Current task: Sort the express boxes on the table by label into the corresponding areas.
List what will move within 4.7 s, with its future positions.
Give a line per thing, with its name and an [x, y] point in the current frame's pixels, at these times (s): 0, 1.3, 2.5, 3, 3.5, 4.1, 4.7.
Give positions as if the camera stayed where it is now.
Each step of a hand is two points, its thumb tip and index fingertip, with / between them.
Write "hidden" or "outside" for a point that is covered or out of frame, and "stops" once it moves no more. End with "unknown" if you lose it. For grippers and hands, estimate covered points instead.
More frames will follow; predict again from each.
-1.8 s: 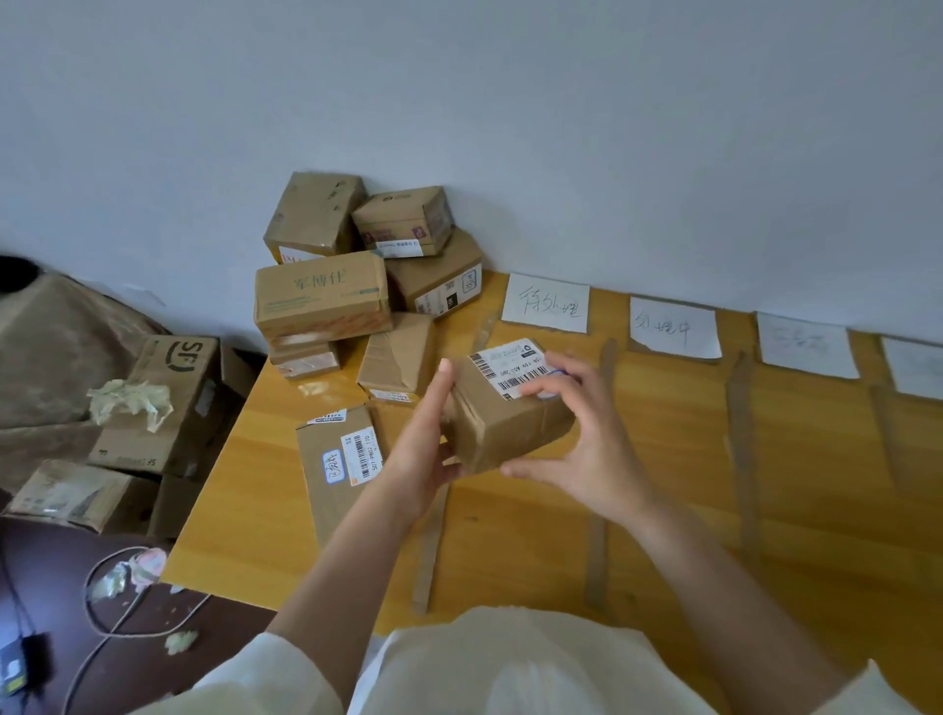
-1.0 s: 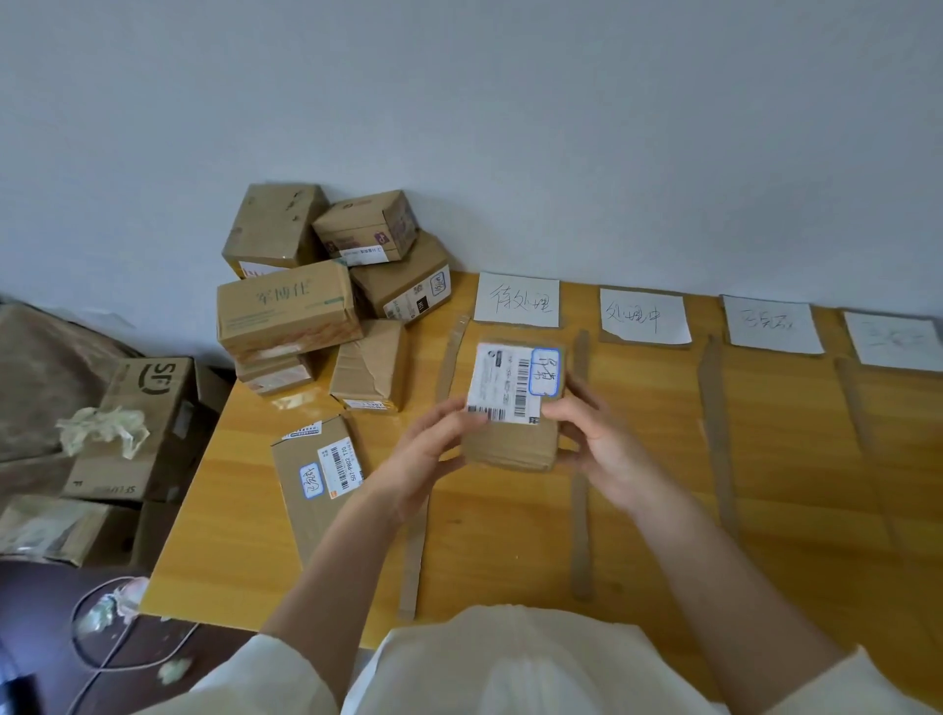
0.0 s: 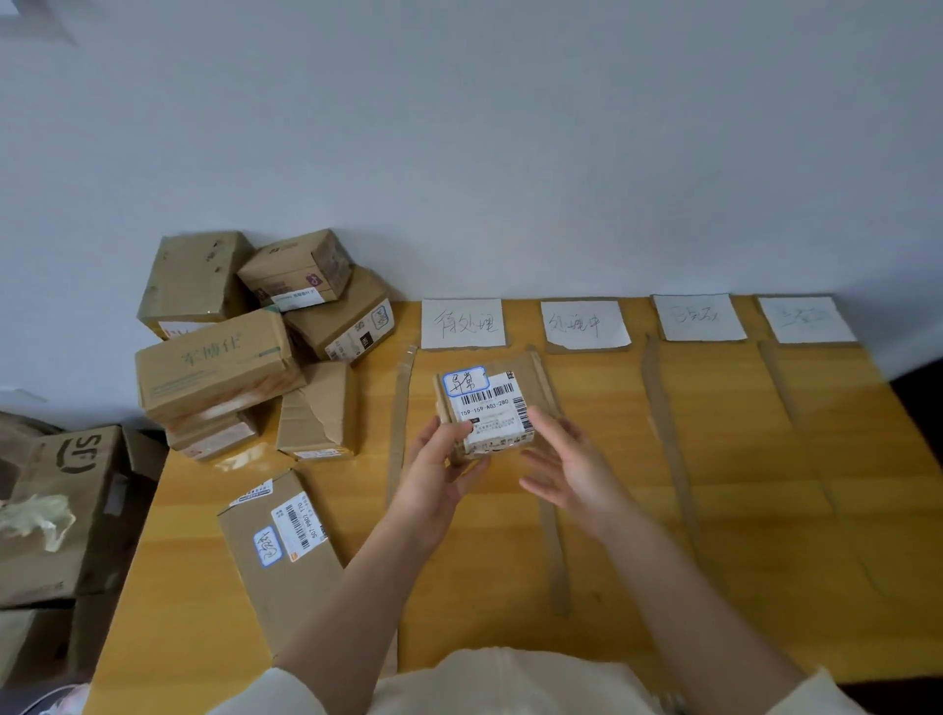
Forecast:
small cardboard box with barcode labels: [497, 404] [889, 385] [852, 379] stops
flat cardboard box: [280, 557] [280, 557] [280, 557] [280, 557] [298, 549] [289, 562] [320, 530]
left hand: [471, 434]/[468, 420] [736, 469]/[719, 463] [669, 478]/[649, 468] [390, 558]/[380, 543] [257, 613]/[230, 607] [257, 616]/[256, 608] [247, 543]/[247, 525]
right hand: [525, 412]/[535, 418] [919, 380]/[895, 395] [779, 413]/[766, 414] [443, 509]/[437, 510] [337, 553]/[347, 537] [306, 578]/[322, 541] [332, 546]/[336, 539]

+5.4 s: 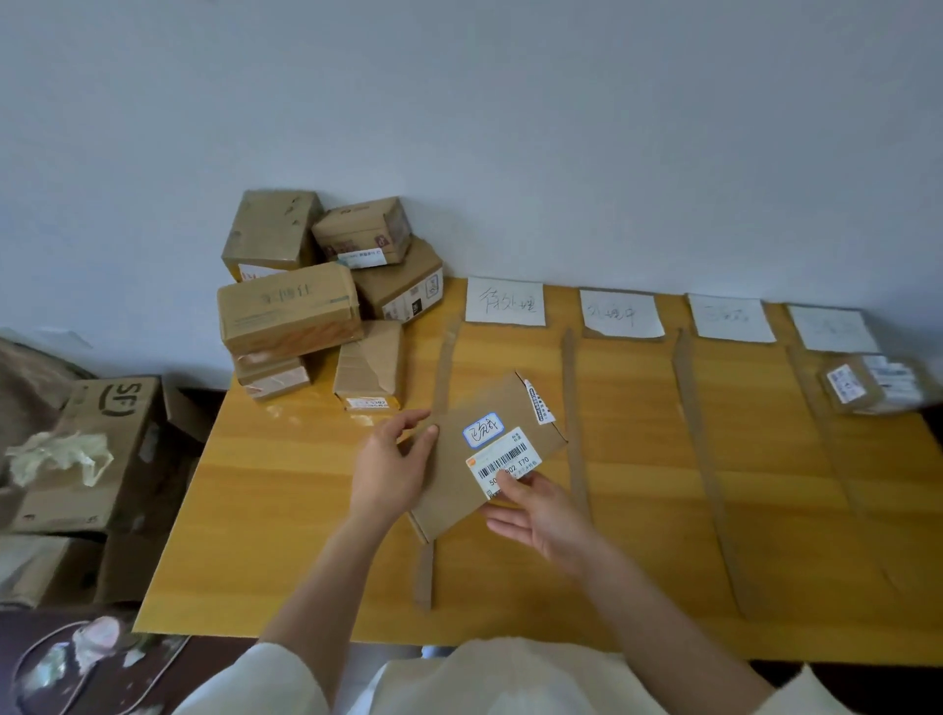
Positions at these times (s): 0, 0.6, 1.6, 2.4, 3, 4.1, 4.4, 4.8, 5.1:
flat cardboard box: [482, 454] [629, 453] [756, 412] [768, 400] stops
long cardboard box with green and red print: [289, 311] [289, 311] [289, 311] [289, 311] [289, 311] [300, 311] [306, 312] [374, 359] [421, 376]
left hand: [432, 425]/[428, 413] [587, 433]/[589, 419] [663, 464]/[645, 442] [663, 480]/[641, 454] [556, 432]/[555, 421] [240, 326]/[227, 322] [240, 330]/[235, 328] [256, 368]/[295, 365] [307, 381]/[344, 381]
right hand: [495, 474]/[492, 468] [661, 469]/[651, 472] [808, 399]/[803, 391] [773, 409]/[783, 389] [620, 389]/[613, 394] [343, 287]/[357, 296] [340, 284]/[362, 298] [407, 381]/[412, 341] [481, 348]/[476, 362]

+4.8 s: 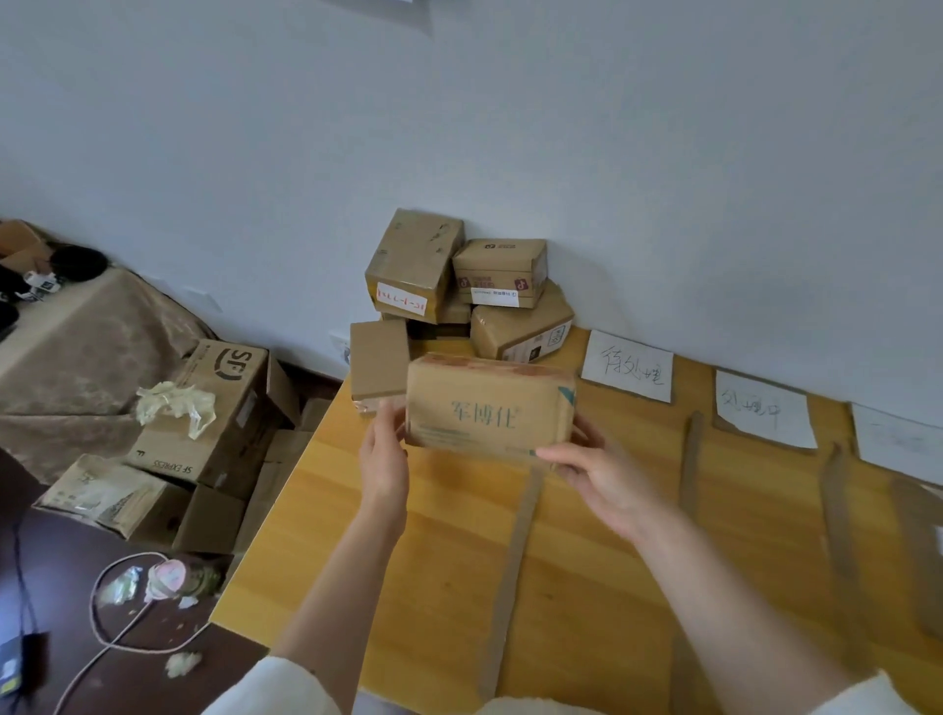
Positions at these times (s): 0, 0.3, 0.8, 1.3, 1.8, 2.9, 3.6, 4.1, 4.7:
long cardboard box with green and red print: [489, 410] [530, 439] [585, 478] [620, 458] [676, 422] [866, 581] outside outside outside
left hand: [383, 404]/[416, 404] [429, 431]/[460, 433] [491, 451]/[532, 458] [533, 454]/[552, 460] [588, 485]/[582, 476] [717, 586]/[692, 562] [817, 669]/[780, 628] [812, 671]/[778, 631] [583, 520]/[582, 512]
right hand: [535, 460]/[541, 408] [632, 449]/[610, 451] [666, 563]/[685, 476] [692, 557]/[749, 473] [708, 549]/[825, 494] outside outside outside [632, 537]/[635, 525]

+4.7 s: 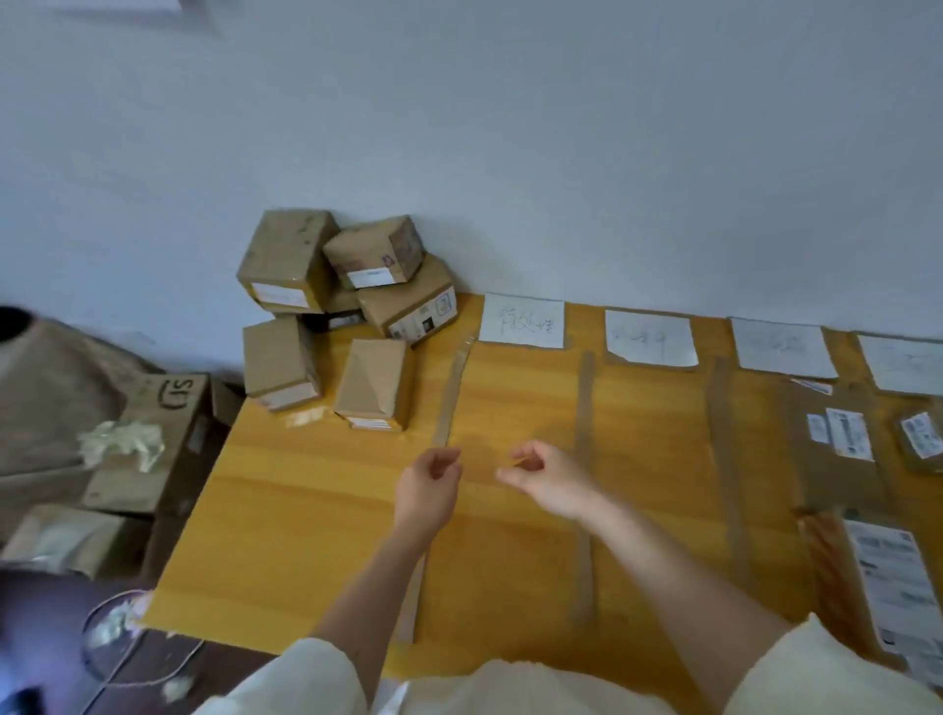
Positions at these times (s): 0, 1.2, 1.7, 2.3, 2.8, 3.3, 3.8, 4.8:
small cardboard box with yellow tape: [374, 383] [372, 379] [417, 394] [472, 402] [517, 420] [515, 457] [525, 455] [657, 380]
left hand: [457, 463]/[459, 457] [350, 480]/[331, 443] [358, 494]/[340, 463] [394, 495]/[378, 474] [464, 410]/[495, 452] [471, 434]/[485, 422] [493, 437]/[500, 425] [515, 468]/[505, 439]
right hand: [494, 467]/[505, 458] [336, 406]/[384, 350] [444, 386]/[408, 388] [507, 416]/[474, 392] [494, 491]/[556, 404] [573, 440]/[547, 449] [565, 464]/[552, 460] [637, 378]/[643, 401]

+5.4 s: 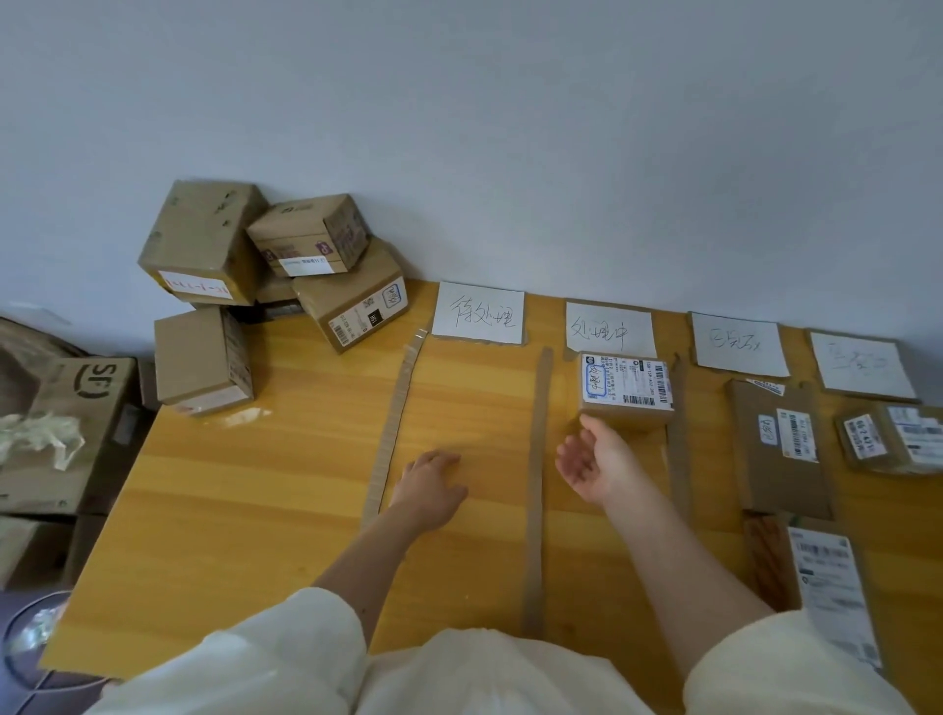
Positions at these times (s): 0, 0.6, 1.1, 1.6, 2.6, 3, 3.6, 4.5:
small cardboard box with purple logos: [308, 236] [308, 236] [308, 236] [310, 232] [420, 375] [462, 430] [483, 454] [517, 474]
left hand: [465, 483]/[457, 452] [341, 448]/[334, 423] [216, 328]/[179, 278] [231, 295]/[205, 250] [319, 370]/[356, 367] [394, 394]/[430, 405] [433, 425]/[462, 427] [473, 455]/[471, 444]
right hand: [575, 422]/[572, 433] [393, 387]/[398, 396] [298, 212]/[336, 248] [316, 219]/[329, 239] [446, 445]/[470, 356] [487, 494]/[489, 424] [530, 435]/[506, 443] [559, 467]/[557, 451]

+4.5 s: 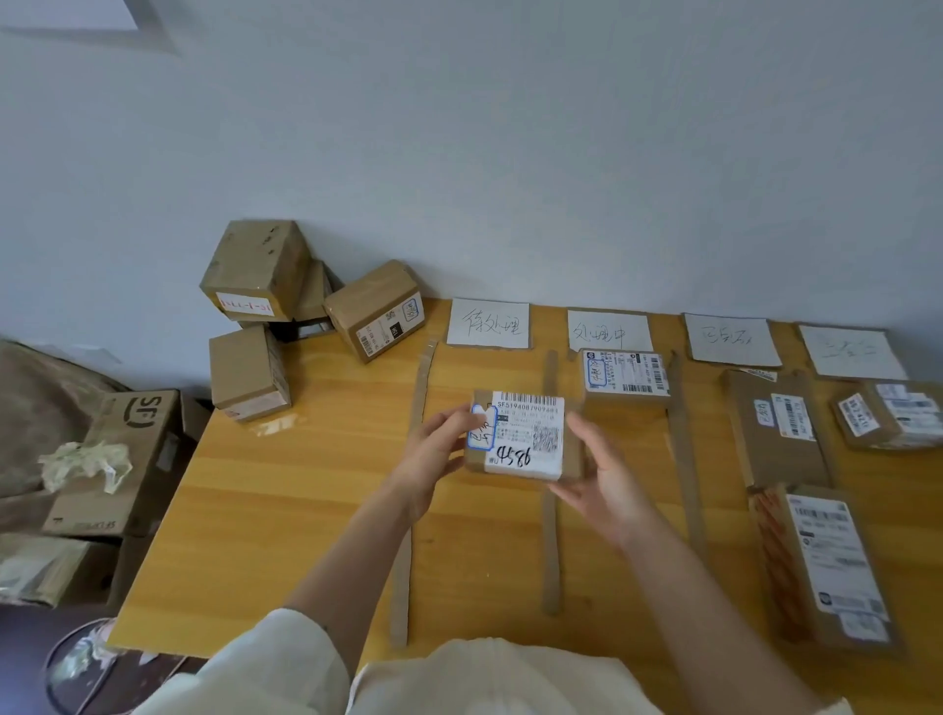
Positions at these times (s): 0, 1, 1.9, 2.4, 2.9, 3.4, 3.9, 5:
small cardboard box with purple logos: [525, 435] [812, 462] [894, 492] [912, 490] stops
left hand: [485, 421]/[485, 420] [669, 465]/[666, 460] [698, 523]/[662, 508] [683, 509]/[656, 499] [551, 485]/[547, 479] [360, 432]/[353, 425] [334, 440]/[320, 413] [347, 448]/[326, 413]
right hand: [558, 421]/[561, 425] [886, 477]/[867, 462] outside/[942, 505] outside [599, 449]/[597, 460] [412, 388]/[424, 384] [376, 350]/[379, 314] [359, 319]/[389, 257]

